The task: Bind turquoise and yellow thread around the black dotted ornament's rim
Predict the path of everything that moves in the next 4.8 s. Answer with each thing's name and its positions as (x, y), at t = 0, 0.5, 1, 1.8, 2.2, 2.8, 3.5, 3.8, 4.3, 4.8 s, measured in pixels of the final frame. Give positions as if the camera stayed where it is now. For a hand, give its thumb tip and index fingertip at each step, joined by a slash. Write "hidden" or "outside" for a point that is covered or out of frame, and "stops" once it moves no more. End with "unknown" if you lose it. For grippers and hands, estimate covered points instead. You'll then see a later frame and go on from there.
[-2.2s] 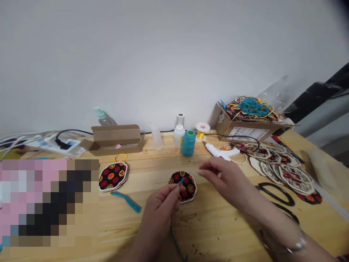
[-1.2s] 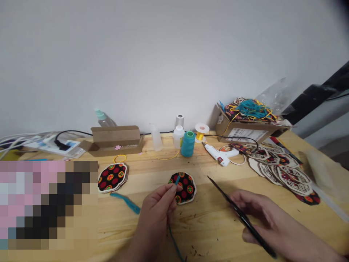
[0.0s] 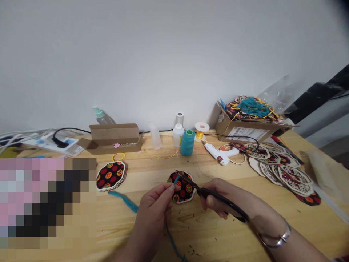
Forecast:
black scissors: (213, 194) (212, 195) (210, 195) (251, 197) (266, 198) stops
long turquoise thread bundle: (167, 229) (168, 229) (168, 228) (166, 223) (168, 225) (167, 221) (168, 220) (171, 224) stops
left hand: (175, 184)/(180, 188) (176, 187)/(182, 190) (177, 187)/(181, 189) (166, 180)/(169, 183) (159, 176)/(168, 181) (163, 180)/(168, 181) (168, 178)/(171, 181) (171, 180)/(175, 184) (173, 181)/(178, 184) (175, 181)/(178, 182)

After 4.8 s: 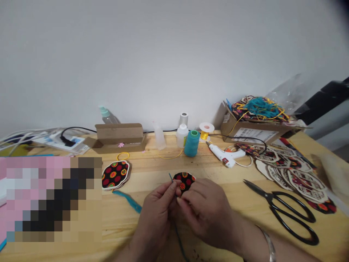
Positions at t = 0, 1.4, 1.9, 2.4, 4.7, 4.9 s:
long turquoise thread bundle: (176, 227) (177, 230) (178, 229) (176, 230) (181, 242) (178, 232)
left hand: (179, 183)/(182, 183) (186, 191)/(192, 195) (185, 190)/(190, 196) (184, 188)/(190, 194) (185, 190)/(188, 197) (184, 189)/(188, 196)
right hand: (184, 197)/(185, 203) (186, 179)/(186, 185) (195, 164)/(186, 180) (188, 180)/(188, 185) unknown

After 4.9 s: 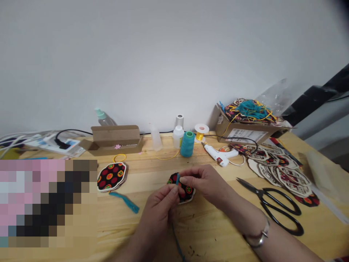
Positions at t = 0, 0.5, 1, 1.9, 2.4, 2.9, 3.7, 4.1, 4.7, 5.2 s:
long turquoise thread bundle: (173, 229) (174, 228) (193, 166) (177, 212) (176, 230) (174, 230) (171, 232) stops
left hand: (180, 188)/(183, 195) (185, 191)/(191, 198) (168, 185)/(164, 173) (183, 188)/(188, 192) (178, 185)/(183, 192) (161, 175)/(183, 191) (163, 178)/(181, 196) (169, 179)/(181, 194) (179, 185)/(179, 198) (179, 185)/(183, 193)
right hand: (181, 181)/(180, 187) (181, 182)/(184, 187) (213, 154)/(214, 162) (189, 256)/outside outside (182, 203)/(188, 215) (172, 191)/(172, 190) (174, 186)/(175, 190) (177, 180)/(178, 183) (182, 174)/(181, 176)

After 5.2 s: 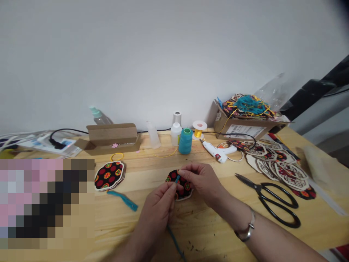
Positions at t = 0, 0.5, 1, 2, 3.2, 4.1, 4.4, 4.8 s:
black scissors: (267, 196) (267, 196) hidden hidden (252, 204) (210, 192) stops
long turquoise thread bundle: (168, 230) (170, 230) (176, 182) (167, 231) (166, 228) (166, 222) (168, 224) (170, 225)
left hand: (177, 183)/(181, 190) (181, 186)/(185, 190) (178, 186)/(184, 190) (174, 183)/(181, 188) (174, 182)/(178, 186) (169, 179)/(173, 184) (173, 182)/(179, 186) (175, 184)/(181, 189)
right hand: (179, 171)/(179, 173) (186, 156)/(187, 160) (191, 120)/(192, 125) (196, 143)/(204, 151) (244, 212)/(248, 213) (198, 199)/(208, 207) (196, 197)/(206, 205) (195, 199)/(210, 204)

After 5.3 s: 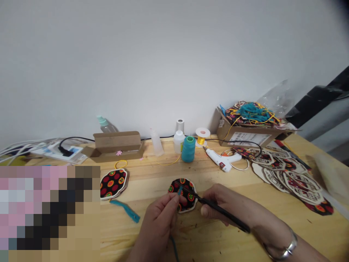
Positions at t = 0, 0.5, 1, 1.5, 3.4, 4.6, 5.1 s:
black scissors: (214, 206) (214, 205) (214, 206) (212, 205) (238, 194) (263, 206) (263, 206)
long turquoise thread bundle: (172, 240) (173, 240) (173, 240) (173, 240) (173, 240) (167, 236) (168, 236)
left hand: (179, 194)/(185, 202) (178, 195)/(184, 201) (178, 194)/(184, 201) (177, 194)/(185, 199) (170, 187)/(175, 192) (167, 186)/(173, 191) (166, 185)/(171, 190)
right hand: (198, 213)/(216, 216) (198, 212)/(216, 216) (198, 213)/(217, 216) (199, 214)/(214, 218) (249, 194)/(247, 200) (201, 86)/(201, 92) unknown

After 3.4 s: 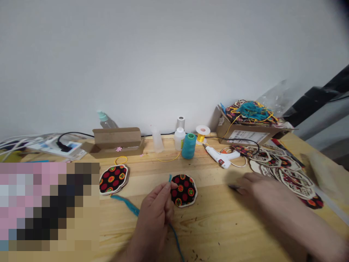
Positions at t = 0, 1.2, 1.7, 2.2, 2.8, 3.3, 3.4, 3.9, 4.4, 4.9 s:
black scissors: (237, 189) (260, 200) stops
long turquoise thread bundle: (174, 232) (168, 228) (170, 229) (170, 228) (175, 229) stops
left hand: (171, 183)/(176, 187) (169, 181)/(174, 186) (168, 180)/(172, 185) (169, 181)/(175, 182) (176, 184)/(181, 179) stops
right hand: (246, 189)/(245, 195) (205, 83)/(205, 89) unknown

